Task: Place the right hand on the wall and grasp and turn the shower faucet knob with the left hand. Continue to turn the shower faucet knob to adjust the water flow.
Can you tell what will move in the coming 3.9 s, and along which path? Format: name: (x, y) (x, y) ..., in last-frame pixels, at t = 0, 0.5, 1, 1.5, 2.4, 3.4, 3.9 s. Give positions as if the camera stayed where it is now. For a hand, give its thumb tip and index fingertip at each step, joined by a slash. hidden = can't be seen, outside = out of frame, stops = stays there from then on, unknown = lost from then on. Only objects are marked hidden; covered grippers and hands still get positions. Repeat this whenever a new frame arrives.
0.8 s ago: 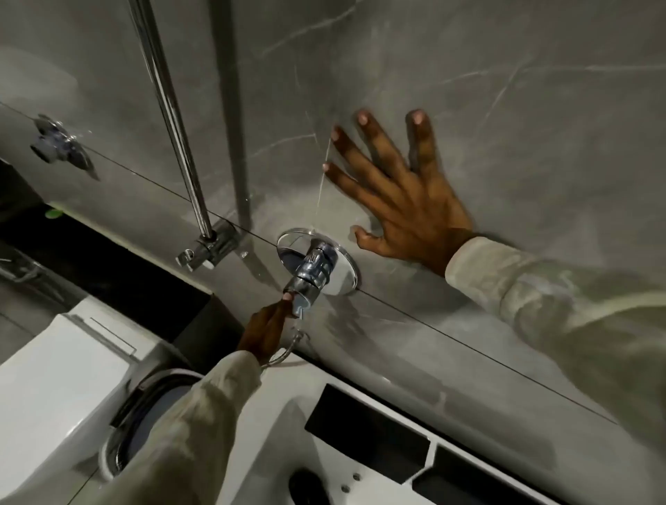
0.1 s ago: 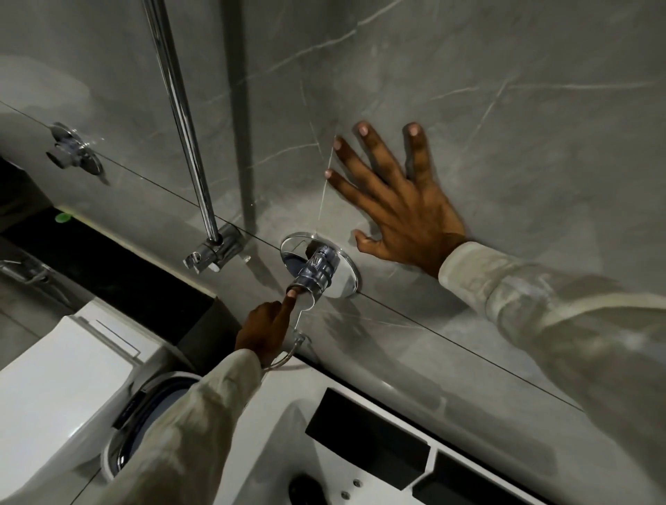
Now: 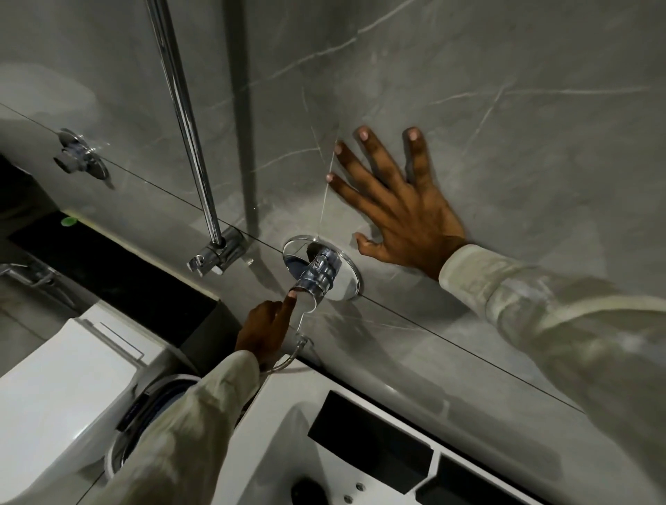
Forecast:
left hand: (290, 289)/(289, 319) (321, 267)/(312, 271) (320, 261)/(311, 271) (316, 277)/(310, 273) (316, 281)/(307, 273) (314, 254)/(321, 276) (334, 270)/(320, 272)

